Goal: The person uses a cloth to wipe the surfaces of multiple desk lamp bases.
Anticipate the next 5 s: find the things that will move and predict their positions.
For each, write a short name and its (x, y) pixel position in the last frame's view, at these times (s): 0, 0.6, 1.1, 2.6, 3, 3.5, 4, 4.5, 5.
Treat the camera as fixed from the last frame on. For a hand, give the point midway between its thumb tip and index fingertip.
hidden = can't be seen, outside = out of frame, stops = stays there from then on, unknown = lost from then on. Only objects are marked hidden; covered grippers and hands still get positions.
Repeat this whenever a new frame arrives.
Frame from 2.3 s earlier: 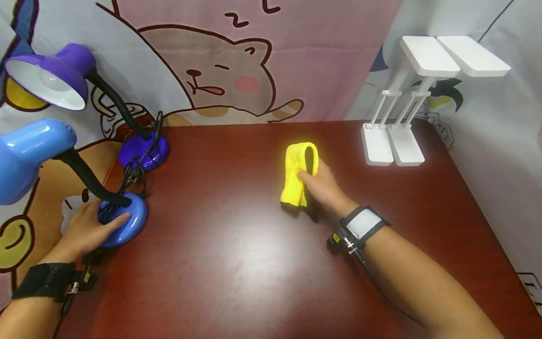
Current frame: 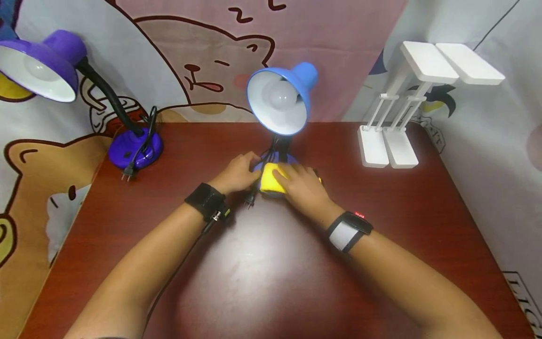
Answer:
yellow cloth with dark trim: (274, 178) (277, 170) (277, 171) (299, 173) (285, 198) (283, 182) (256, 154) (266, 145) (263, 170)
left hand: (259, 166) (262, 172) (264, 172) (265, 172) (266, 172) (259, 169) (250, 159) (258, 145) (258, 177)
right hand: (277, 181) (286, 169) (286, 170) (305, 179) (293, 203) (283, 173) (263, 162) (266, 182) (267, 183)

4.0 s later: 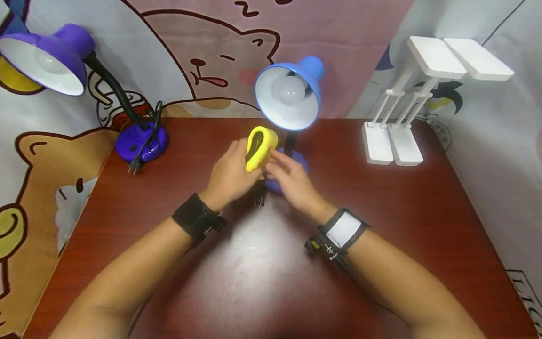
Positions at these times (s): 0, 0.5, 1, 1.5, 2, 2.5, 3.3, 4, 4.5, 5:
yellow cloth with dark trim: (260, 149) (271, 141) (267, 166) (263, 164) (265, 148) (264, 148) (261, 164) (276, 160) (298, 185) (328, 204)
left hand: (254, 155) (262, 141) (262, 172) (260, 169) (260, 149) (261, 149) (255, 165) (272, 165) (276, 176) (285, 173)
right hand: (267, 157) (270, 177) (271, 179) (270, 178) (271, 179) (271, 178) (271, 178) (273, 162) (301, 175) (330, 193)

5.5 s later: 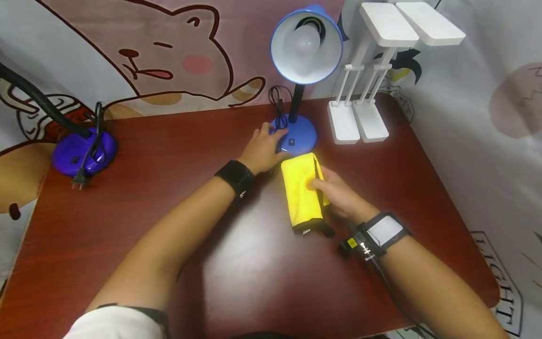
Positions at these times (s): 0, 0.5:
blue gooseneck desk lamp: (302, 81) (314, 72)
left hand: (288, 140) (304, 131)

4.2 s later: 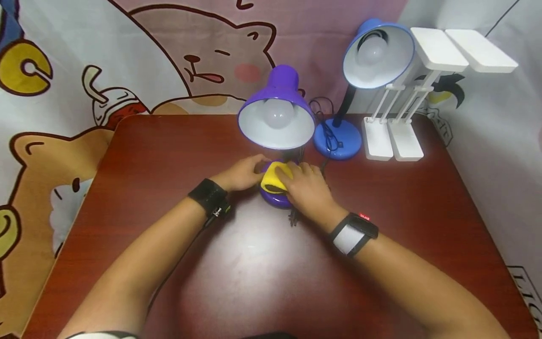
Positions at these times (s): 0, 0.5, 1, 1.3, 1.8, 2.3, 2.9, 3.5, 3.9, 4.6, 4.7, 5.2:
yellow cloth with dark trim: (275, 178) (279, 187) (280, 200) (282, 185) (303, 188) (307, 174) (297, 193) (297, 203) (300, 195) (264, 186) (257, 184) (250, 172)
purple gooseneck desk lamp: (279, 137) (279, 138) (280, 138) (280, 138) (280, 137) (280, 138) (271, 139) stops
left hand: (270, 167) (272, 166) (271, 166) (271, 166) (271, 166) (273, 171) (266, 174) (265, 174) (263, 171) (266, 168) (262, 168) (248, 167)
right hand: (282, 181) (284, 187) (282, 202) (286, 186) (307, 184) (309, 161) (298, 183) (299, 199) (299, 183) (266, 172) (259, 173) (249, 174)

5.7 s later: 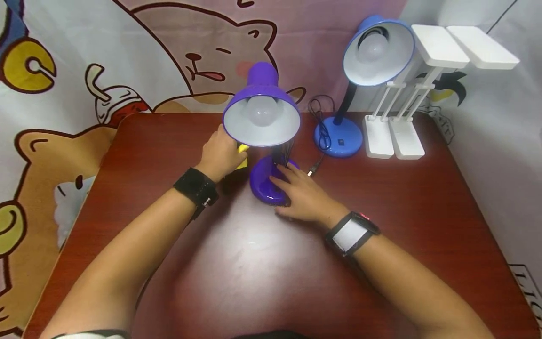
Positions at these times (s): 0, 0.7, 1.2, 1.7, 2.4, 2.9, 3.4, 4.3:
yellow cloth with dark trim: (242, 154) (258, 187) (259, 175) (265, 198) (249, 183) (240, 184) (241, 176) (278, 179)
purple gooseneck desk lamp: (268, 135) (268, 135) (269, 135) (268, 135) (270, 119) (280, 89) stops
left hand: (239, 142) (258, 178) (260, 168) (265, 194) (249, 176) (240, 175) (239, 171) (260, 181)
right hand: (271, 193) (272, 192) (273, 192) (275, 194) (272, 176) (277, 148) (269, 145) (292, 186)

